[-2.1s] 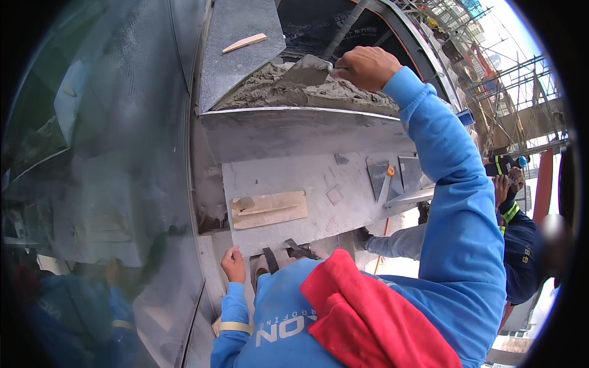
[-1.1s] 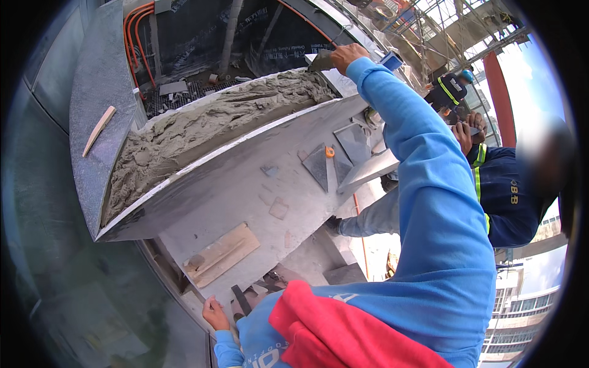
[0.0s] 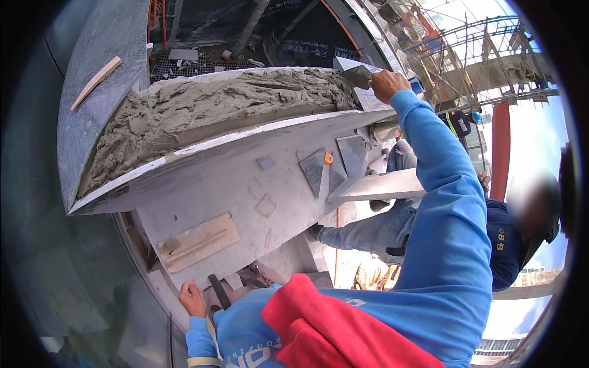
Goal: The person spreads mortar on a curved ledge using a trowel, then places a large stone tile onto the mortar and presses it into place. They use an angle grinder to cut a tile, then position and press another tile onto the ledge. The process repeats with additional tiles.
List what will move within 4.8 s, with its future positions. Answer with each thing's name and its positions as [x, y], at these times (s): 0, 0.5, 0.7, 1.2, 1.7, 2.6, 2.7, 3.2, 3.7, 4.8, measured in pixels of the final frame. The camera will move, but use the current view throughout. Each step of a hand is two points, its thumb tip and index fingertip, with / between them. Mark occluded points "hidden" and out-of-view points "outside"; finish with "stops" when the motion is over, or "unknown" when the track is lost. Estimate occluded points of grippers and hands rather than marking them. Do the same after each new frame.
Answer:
pointed metal trowel: [362, 77] [352, 79] [352, 78] [317, 71] [238, 67] [223, 89] [225, 88] outside [260, 56] [293, 136]
rectangular wooden float: [199, 242] [199, 242] [199, 242] [199, 242] [199, 242] [199, 242] [199, 242] [199, 242] [199, 242] [149, 236]
left hand: [191, 282]/[195, 280] [196, 281]/[199, 279] [197, 281]/[200, 279] [194, 285]/[197, 282] [191, 294]/[193, 290] [179, 297]/[181, 294] [180, 295]/[183, 292] [180, 297]/[182, 293] [187, 297]/[190, 294] [155, 262]/[168, 239]
right hand: [374, 86]/[378, 86] [365, 83]/[374, 86] [365, 84]/[376, 87] [331, 78]/[342, 80] [255, 69]/[266, 67] [252, 120]/[248, 101] [257, 122]/[254, 103] [289, 89]/[301, 66] [276, 113]/[300, 108] [338, 160]/[314, 177]

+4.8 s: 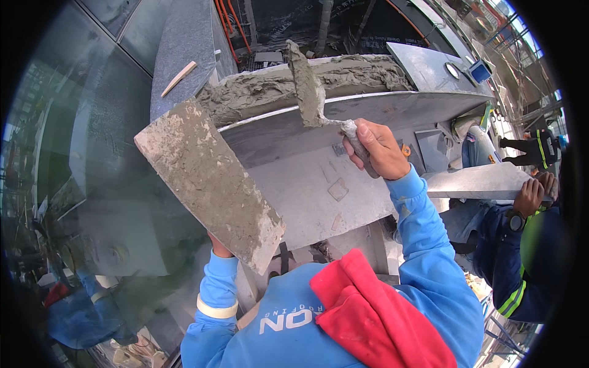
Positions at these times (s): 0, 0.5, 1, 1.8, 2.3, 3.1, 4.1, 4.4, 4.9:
pointed metal trowel: [315, 103] [343, 144] [349, 113] [319, 74] [320, 38] [313, 61] [322, 49] [305, 53] [287, 64]
rectangular wooden float: [212, 184] hidden hidden hidden hidden [291, 133] [261, 211] [258, 212] [257, 213]
right hand: [355, 120]/[343, 141] [383, 142]/[391, 156] [347, 156]/[347, 135] [332, 104]/[341, 104] [346, 74]/[359, 88] [336, 94]/[347, 101] [329, 62]/[351, 68] [320, 67]/[331, 58] [307, 95]/[326, 101]

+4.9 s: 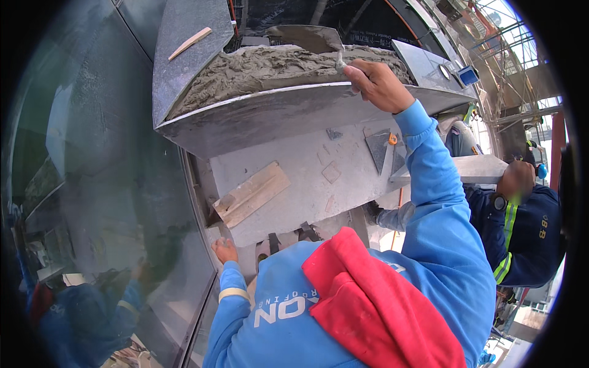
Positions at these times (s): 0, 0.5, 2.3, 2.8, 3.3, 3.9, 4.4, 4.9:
pointed metal trowel: [324, 42] [268, 164] [276, 166] stops
large gray mitered stone tile: [469, 169] [469, 169] [453, 148] [464, 158] [466, 152] [490, 152] [475, 162] [488, 139]
left hand: [228, 240]/[223, 238] [205, 267]/[201, 265] [488, 194]/[491, 168] [411, 165]/[402, 162] [434, 166]/[430, 158] [481, 176]/[476, 156] [418, 160]/[410, 158] [490, 154]/[471, 127]
right hand: [343, 73]/[353, 82] [266, 169]/[269, 178] [513, 185]/[519, 171] [513, 179]/[521, 168] [519, 200]/[531, 187] [514, 200]/[528, 188] [514, 198]/[530, 189] [500, 147]/[504, 150]

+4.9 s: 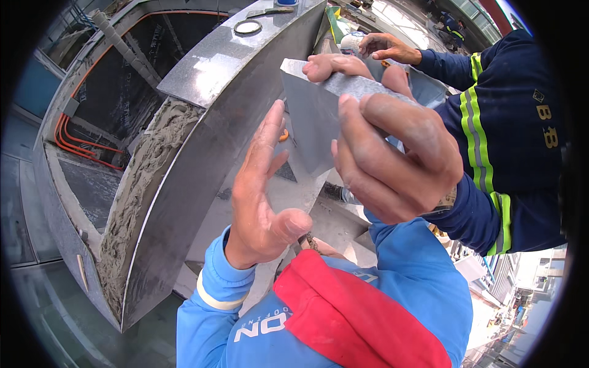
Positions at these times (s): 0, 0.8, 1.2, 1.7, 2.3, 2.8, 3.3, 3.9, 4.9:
large gray mitered stone tile: [318, 115] [239, 208] [232, 216] [231, 232] [231, 277] [216, 275] [190, 275] [143, 245] [128, 319]
left hand: [297, 214]/[276, 125] [151, 225]/[191, 225] [185, 234]/[181, 241] [193, 265]/[186, 273] [212, 340]/[177, 323] [261, 356]/[213, 343] [211, 349]/[168, 337] [151, 330]/[114, 304] [125, 349]/[124, 340]
right hand: [345, 119]/[354, 128] [191, 291]/[175, 303] [228, 305]/[205, 309] [239, 300]/[226, 308] [337, 194]/[324, 185] [261, 180]/[258, 193] [257, 180]/[251, 190] [206, 146]/[206, 153] [319, 213]/[276, 145]

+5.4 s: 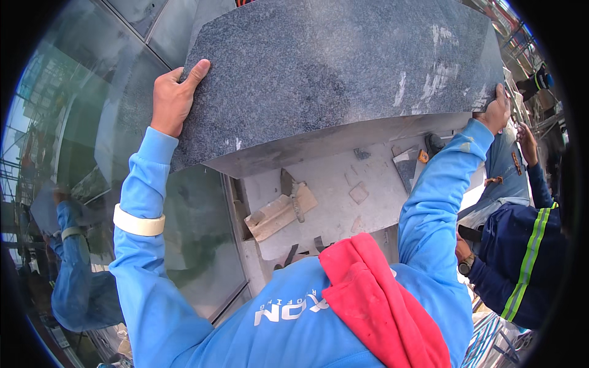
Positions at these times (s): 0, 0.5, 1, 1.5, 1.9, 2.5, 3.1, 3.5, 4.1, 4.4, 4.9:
large gray mitered stone tile: [331, 69] [331, 69] [344, 64] [337, 80] [328, 79] [331, 79] [327, 86] [325, 90] [337, 83] [378, 138] [341, 229]
left hand: [206, 65]/[191, 90] [220, 54]/[205, 78] [216, 57]/[193, 78] [219, 60]/[193, 77] [219, 61]/[200, 79] [219, 65]/[197, 79] [224, 63]/[207, 76] [223, 72]/[200, 82] [212, 58]/[196, 80] [202, 131]/[188, 148] [251, 225]/[233, 235]
right hand: [497, 83]/[497, 86] [477, 76]/[473, 78] [447, 66]/[452, 78] [436, 74]/[442, 86] [431, 76]/[437, 92] [437, 81]/[439, 91] [435, 82]/[438, 88] [428, 82]/[434, 89] [422, 75]/[436, 91] [442, 132]/[455, 152] [405, 213]/[417, 226]

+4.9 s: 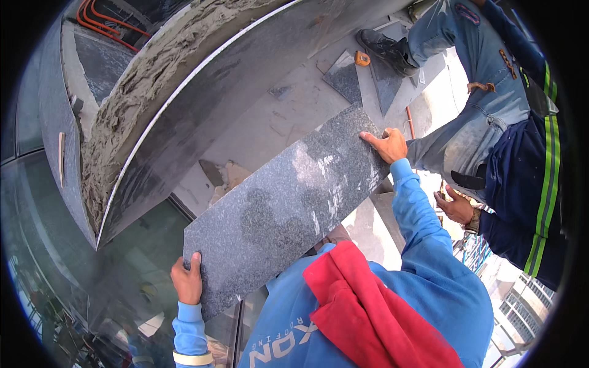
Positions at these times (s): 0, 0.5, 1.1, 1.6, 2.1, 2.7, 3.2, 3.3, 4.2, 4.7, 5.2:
large gray mitered stone tile: [285, 202] [297, 195] [312, 196] [312, 198] [298, 184] [294, 177] [290, 173] [290, 175] [285, 164] stops
left hand: [197, 252]/[192, 265] [228, 226]/[218, 230] [255, 244]/[250, 252] [256, 248]/[253, 256] [234, 227]/[225, 231] [235, 221]/[219, 222] [233, 224]/[224, 228] [233, 232]/[223, 236] [244, 196]/[243, 200] [260, 196]/[256, 200] [266, 163]/[262, 166]
right hand: [363, 135]/[385, 141] [349, 129]/[371, 126] [350, 123]/[370, 116] [347, 125]/[364, 120] [339, 129]/[357, 125] [338, 136]/[353, 127] [334, 171]/[341, 156] [343, 174]/[350, 162] [375, 179]/[381, 177] [378, 161]/[381, 158] [491, 143]/[499, 140]

